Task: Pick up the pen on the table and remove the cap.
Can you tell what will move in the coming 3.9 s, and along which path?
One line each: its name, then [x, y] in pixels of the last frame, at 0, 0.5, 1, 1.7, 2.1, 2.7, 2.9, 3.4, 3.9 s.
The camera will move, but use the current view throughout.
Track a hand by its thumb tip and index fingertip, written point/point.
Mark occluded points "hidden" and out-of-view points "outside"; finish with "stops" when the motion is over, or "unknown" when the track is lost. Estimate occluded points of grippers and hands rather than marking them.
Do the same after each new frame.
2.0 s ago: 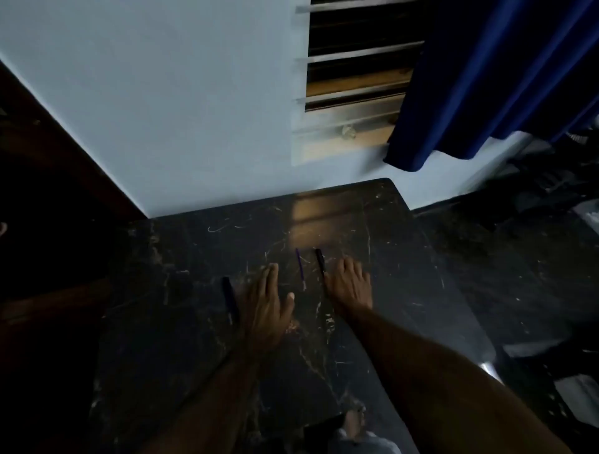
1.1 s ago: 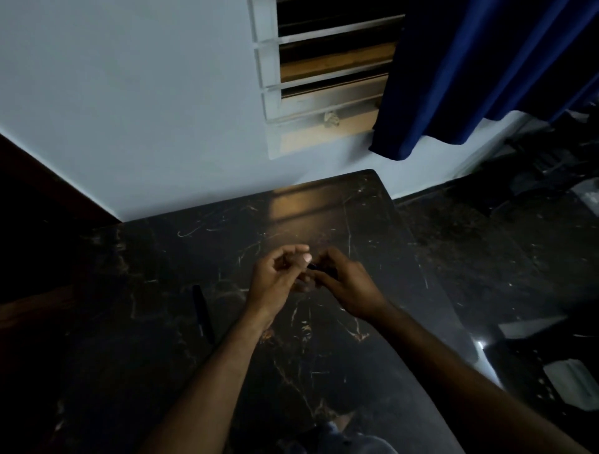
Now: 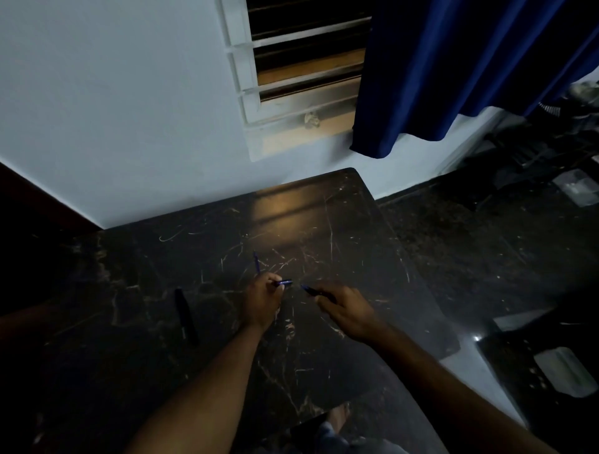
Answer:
black pen barrel: [324, 295] [334, 289] [342, 254] [367, 237] [362, 241] [368, 243] [368, 243] [354, 246] [346, 228]
black and blue pen grip section: [309, 290] [312, 283] [300, 255] [313, 243] [296, 248] [304, 247] [312, 246] [296, 253] [283, 233]
left hand: [280, 287]/[281, 285] [301, 278]/[309, 269] [307, 255]/[306, 249] [305, 238]/[308, 251] [284, 225]/[299, 258] [306, 248]/[305, 239] [302, 234]/[307, 265] [292, 224]/[297, 263] [276, 217]/[284, 258]
right hand: [318, 295]/[307, 290] [323, 284]/[320, 293] [334, 249]/[345, 261] [343, 239]/[350, 243] [345, 246]/[339, 239] [352, 248]/[346, 242] [355, 248]/[348, 242] [342, 251]/[341, 244] [330, 233]/[329, 224]

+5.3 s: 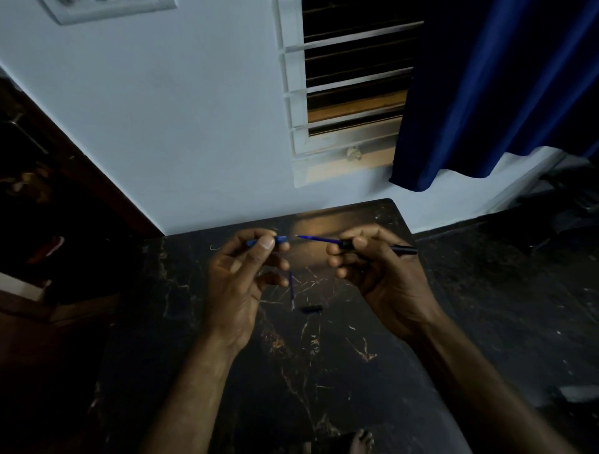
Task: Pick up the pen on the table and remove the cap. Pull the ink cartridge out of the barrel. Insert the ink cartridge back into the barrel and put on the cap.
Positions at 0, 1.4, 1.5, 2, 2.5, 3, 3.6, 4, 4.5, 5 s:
black pen barrel: [376, 247] [423, 300] [423, 302] [422, 309] [423, 303] [405, 305] [425, 285] [423, 294] [420, 307] [429, 319]
black and blue pen grip section: [266, 242] [322, 323] stops
blue ink cartridge: [321, 240] [365, 282] [365, 284] [362, 293] [364, 287] [348, 290] [287, 242] [304, 300] [315, 307] [329, 311]
left hand: [269, 244]/[273, 239] [328, 328]/[325, 316] [328, 327]/[325, 315] [331, 332]/[325, 314] [320, 330]/[312, 311] [354, 311]/[355, 297] [262, 261]/[263, 257] [297, 314]/[297, 308] [309, 321]/[309, 314] [293, 287]/[284, 285]
right hand: [353, 242]/[342, 239] [403, 299]/[392, 295] [403, 299]/[391, 296] [404, 309]/[390, 305] [402, 303]/[391, 299] [386, 304]/[375, 300] [407, 283]/[397, 280] [404, 291]/[395, 288] [404, 304]/[398, 306] [415, 316]/[409, 323]

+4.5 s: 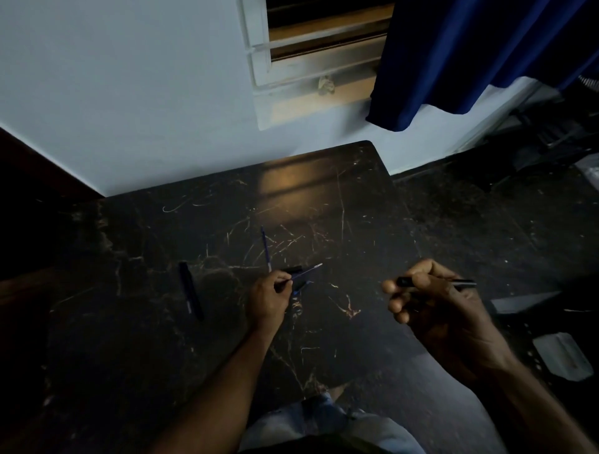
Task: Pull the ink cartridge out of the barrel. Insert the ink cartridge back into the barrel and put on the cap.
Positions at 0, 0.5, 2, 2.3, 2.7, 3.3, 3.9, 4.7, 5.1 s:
black pen barrel: [436, 283] [445, 294] [400, 268] [422, 272] [405, 269] [417, 232] [453, 275] [479, 270] [469, 271]
black and blue pen grip section: [299, 287] [299, 287] [299, 287] [299, 287] [299, 287] [299, 287] [303, 287] [325, 274] [352, 274]
blue ink cartridge: [299, 275] [312, 280] stops
blue ink cartridge: [266, 249] [267, 247] [316, 229] [307, 228] [336, 240] [354, 219] [402, 273] [421, 264] [408, 270]
left hand: [289, 284]/[288, 277] [268, 249]/[258, 248] [319, 233]/[315, 224] [310, 233]/[303, 222] [346, 248]/[342, 234] [313, 205]/[353, 200] [309, 290]/[304, 280] [331, 278]/[330, 268] [350, 278]/[355, 265]
right hand: [417, 280]/[408, 282] [427, 292]/[419, 299] [389, 267]/[376, 254] [410, 267]/[396, 257] [390, 268]/[385, 259] [396, 233]/[389, 223] [438, 267]/[431, 271] [465, 260]/[447, 262] [457, 266]/[438, 266]

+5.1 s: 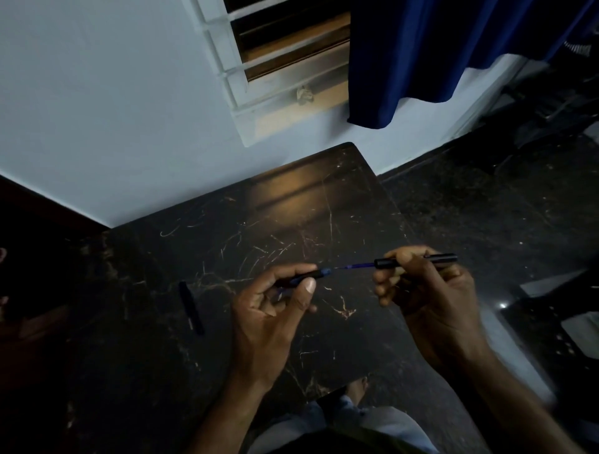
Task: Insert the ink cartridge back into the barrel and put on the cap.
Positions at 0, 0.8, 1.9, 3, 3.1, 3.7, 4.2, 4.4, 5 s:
black pen barrel: [416, 260] [411, 268] [368, 216] [334, 208] [334, 206] [316, 212] [318, 211] [326, 208] [314, 209]
black and blue pen grip section: [308, 276] [309, 285] [290, 231] [242, 223] [245, 220] [210, 236] [224, 236] [232, 229] [246, 229]
blue ink cartridge: [358, 266] [352, 277] hidden hidden hidden hidden hidden hidden hidden
left hand: [306, 280]/[310, 267] [304, 285]/[310, 277] [302, 228]/[306, 212] [241, 202]/[260, 216] [249, 208]/[262, 225] [238, 242]/[244, 214] [219, 213]/[256, 243] [262, 238]/[260, 214] [245, 214]/[258, 252]
right hand: [403, 257]/[388, 258] [397, 266]/[382, 266] [349, 214]/[329, 215] [312, 208]/[297, 206] [310, 205]/[296, 203] [297, 214]/[280, 211] [295, 214]/[284, 210] [305, 211]/[289, 208] [295, 210]/[283, 212]

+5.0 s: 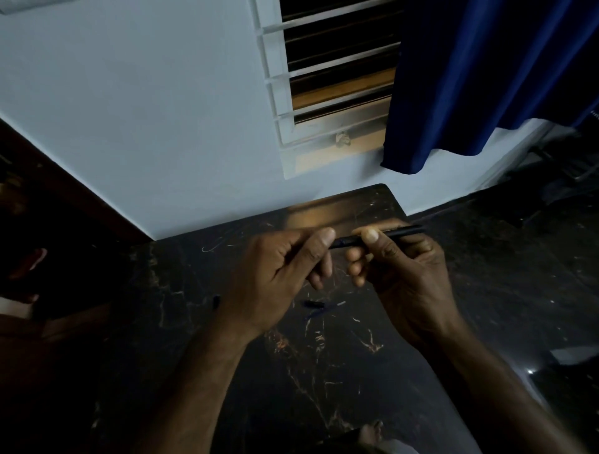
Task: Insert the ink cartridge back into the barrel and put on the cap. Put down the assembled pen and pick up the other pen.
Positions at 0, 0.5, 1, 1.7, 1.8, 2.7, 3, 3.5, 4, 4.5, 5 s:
black pen barrel: [382, 235] [402, 252] [441, 303] [438, 267] [427, 272] [415, 259] [394, 255] [364, 273] [346, 280] stops
black pen cap: [314, 304] [314, 304] [317, 302] [343, 267] [344, 269] [351, 264] [340, 246] [344, 270] [332, 273] stops
black and blue pen grip section: [335, 243] [353, 251] [393, 302] [380, 265] [373, 273] hidden hidden hidden hidden hidden hidden
left hand: [323, 233]/[327, 268] [307, 242]/[315, 244] [311, 303]/[314, 297] [334, 272]/[340, 258] [334, 273]/[339, 260] [345, 271]/[350, 258] [333, 249]/[339, 238] [295, 303]/[304, 303] [202, 320]/[205, 319] [194, 310]/[193, 311] [226, 299]/[214, 313]
right hand: [366, 234]/[353, 235] [389, 246]/[381, 251] [430, 300]/[422, 301] [427, 265]/[414, 263] [416, 269]/[404, 266] [404, 258]/[393, 256] [374, 251]/[368, 251] [375, 272]/[365, 271] [356, 288]/[356, 280] [361, 324]/[360, 314] [262, 329]/[260, 328]

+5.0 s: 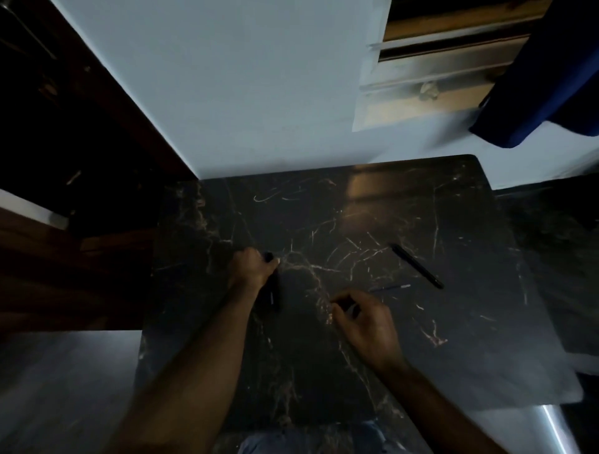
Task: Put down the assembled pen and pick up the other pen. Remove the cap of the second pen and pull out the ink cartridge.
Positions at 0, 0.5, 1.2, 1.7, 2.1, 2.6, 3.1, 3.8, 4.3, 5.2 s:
black pen barrel: [274, 285] [271, 291] [239, 277] [283, 321] [299, 312] [335, 306] [396, 291] [398, 248] [377, 277] [381, 277]
black pen cap: [270, 260] [258, 264] [194, 262] [239, 303] [239, 309] hidden hidden hidden hidden hidden
black and blue pen grip section: hidden hidden hidden [242, 298] [235, 288] [246, 290] [318, 282] [310, 266] [290, 286] [261, 260]
left hand: [279, 259]/[264, 271] [261, 261]/[259, 271] [194, 264]/[202, 248] [248, 309]/[243, 300] [250, 310]/[244, 296] [245, 295]/[250, 276] [303, 270]/[299, 294] [309, 269]/[305, 275] [269, 246]/[283, 307] [252, 241]/[265, 274]
right hand: [333, 306]/[331, 305] [305, 285]/[299, 280] [216, 277]/[227, 276] [260, 322]/[251, 300] [270, 319]/[272, 309] [294, 308]/[299, 297] [373, 287]/[363, 297] [374, 257]/[361, 244] [361, 281]/[345, 264] [366, 281]/[345, 257]

